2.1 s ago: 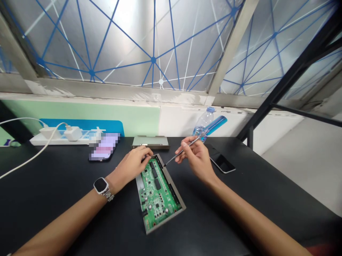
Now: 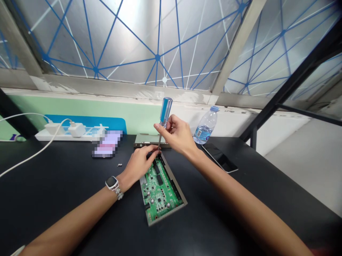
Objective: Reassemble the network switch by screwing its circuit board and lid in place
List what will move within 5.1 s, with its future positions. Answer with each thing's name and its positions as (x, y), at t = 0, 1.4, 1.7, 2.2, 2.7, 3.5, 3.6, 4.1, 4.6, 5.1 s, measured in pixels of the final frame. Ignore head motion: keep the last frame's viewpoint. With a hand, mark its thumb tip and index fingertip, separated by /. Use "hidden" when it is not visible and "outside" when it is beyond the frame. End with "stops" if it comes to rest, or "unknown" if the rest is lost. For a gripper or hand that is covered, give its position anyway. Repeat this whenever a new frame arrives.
left hand: (159, 151)/(162, 150) (152, 154)/(158, 154) (152, 154)/(158, 154) (160, 148)/(166, 142) (161, 148)/(166, 146) (159, 148)/(163, 147) (159, 147)/(163, 147) (162, 147)/(162, 147) (165, 146)/(161, 149) (166, 146)/(163, 150)
right hand: (156, 126)/(169, 131) (156, 127)/(160, 127) (156, 127)/(160, 128) (159, 125)/(159, 127) (153, 135)/(160, 138) (155, 134)/(153, 137) (155, 135)/(153, 136) (155, 138)/(162, 139) (160, 139)/(158, 139) (156, 138)/(158, 140)

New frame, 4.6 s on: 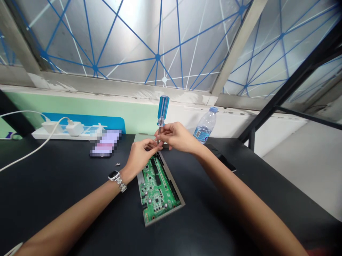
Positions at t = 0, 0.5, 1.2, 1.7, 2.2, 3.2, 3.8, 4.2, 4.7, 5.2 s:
blue-handled screwdriver: (161, 125) (161, 126) (161, 126) (162, 127) (161, 126) (160, 125) (161, 125) (168, 122) (185, 149) (183, 151)
small screw: hidden hidden hidden hidden hidden hidden hidden (159, 154) (154, 163) (151, 164)
left hand: (163, 146)/(159, 149) (165, 146)/(162, 150) (160, 147)/(160, 149) (163, 148)/(163, 149) (159, 148)/(158, 148) (158, 148)/(157, 148) (163, 149)/(162, 149) (151, 150)/(151, 148) (146, 168)/(147, 167) (148, 167)/(149, 169)
right hand: (158, 139)/(157, 138) (154, 137)/(157, 139) (154, 139)/(155, 137) (153, 137)/(159, 140) (158, 138)/(157, 139) (157, 138)/(157, 137) (154, 139)/(160, 139) (163, 136)/(163, 135) (174, 151)/(184, 149) (172, 153)/(181, 152)

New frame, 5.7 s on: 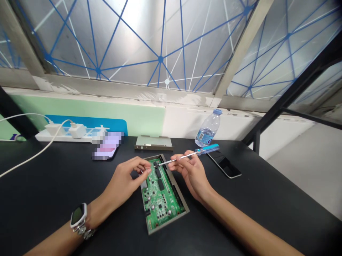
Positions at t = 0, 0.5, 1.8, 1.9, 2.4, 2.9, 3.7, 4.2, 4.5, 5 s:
blue-handled screwdriver: (190, 155) (185, 155) (185, 157) (186, 157) (184, 158) (187, 157) (176, 120) (160, 128) (160, 129) (161, 130)
green circuit board: (161, 193) (161, 193) (161, 193) (161, 193) (161, 193) (161, 192) (171, 193) stops
gray metal switch case: (163, 193) (163, 193) (163, 193) (163, 193) (163, 193) (162, 192) (173, 193) stops
small screw: (157, 165) (150, 167) hidden hidden hidden hidden hidden hidden hidden hidden
left hand: (149, 170)/(151, 169) (148, 168)/(149, 171) (119, 166)/(119, 169) (119, 166)/(121, 167) (121, 168)/(125, 168) (142, 158)/(146, 160) (157, 154)/(161, 151) (157, 154)/(160, 154) (157, 156)/(160, 155) (156, 157)/(159, 157)
right hand: (177, 156)/(187, 155) (175, 157)/(180, 154) (176, 156)/(177, 161) (176, 156)/(177, 161) (174, 158)/(177, 161) (178, 156)/(181, 159) (162, 133)/(165, 132) (154, 135)/(154, 138) (154, 136)/(153, 137) (156, 138)/(153, 136)

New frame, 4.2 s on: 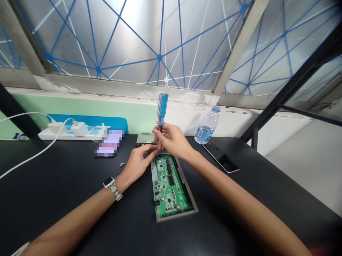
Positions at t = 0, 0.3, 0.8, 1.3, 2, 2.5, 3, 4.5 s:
left hand: (158, 151)/(161, 150) (158, 152)/(160, 151) (157, 153)/(160, 153) (159, 153)/(159, 154) (154, 156)/(158, 153) (151, 155)/(159, 156) (158, 155)/(163, 147) (163, 148)/(162, 150)
right hand: (154, 132)/(154, 134) (154, 133)/(154, 134) (156, 134)/(153, 133) (153, 134)/(157, 131) (156, 125)/(166, 131) (157, 126)/(164, 132) (158, 126)/(160, 130) (159, 139)/(156, 141)

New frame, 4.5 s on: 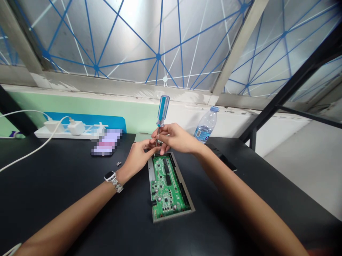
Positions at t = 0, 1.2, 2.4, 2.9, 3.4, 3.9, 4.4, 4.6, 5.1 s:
blue-handled screwdriver: (160, 126) (159, 126) (160, 125) (158, 125) (157, 126) (159, 125) (180, 133) (186, 144) (184, 150)
left hand: (160, 148)/(160, 150) (159, 148)/(161, 147) (159, 147)/(159, 147) (160, 149)/(160, 149) (157, 149)/(158, 150) (156, 151)/(157, 147) (146, 159)/(149, 157) (142, 165)/(145, 161) (147, 164)/(148, 167)
right hand: (156, 138)/(153, 140) (152, 141)/(152, 140) (153, 138)/(153, 141) (154, 141)/(157, 143) (151, 144)/(151, 142) (154, 141)/(156, 146) (168, 140)/(167, 140) (177, 147)/(179, 148) (178, 151)/(179, 151)

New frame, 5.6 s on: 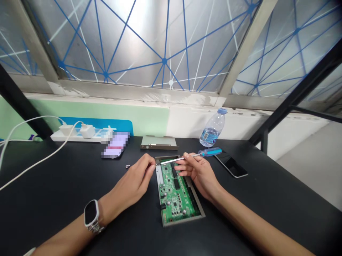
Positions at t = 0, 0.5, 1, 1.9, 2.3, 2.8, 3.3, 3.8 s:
blue-handled screwdriver: (193, 156) (195, 160) (191, 161) (195, 159) (193, 160) (195, 158) (195, 172) (184, 154)
left hand: (153, 167)/(154, 171) (151, 167)/(153, 170) (150, 167)/(151, 170) (126, 165)/(127, 167) (129, 164)/(131, 164) (127, 166)/(130, 169) (164, 159)/(167, 155) (162, 155)/(164, 158)
right hand: (185, 154)/(184, 160) (186, 154)/(187, 165) (187, 153)/(186, 164) (188, 154)/(188, 163) (185, 155)/(186, 164) (188, 153)/(196, 166) (190, 167)/(197, 176) (180, 168)/(187, 175)

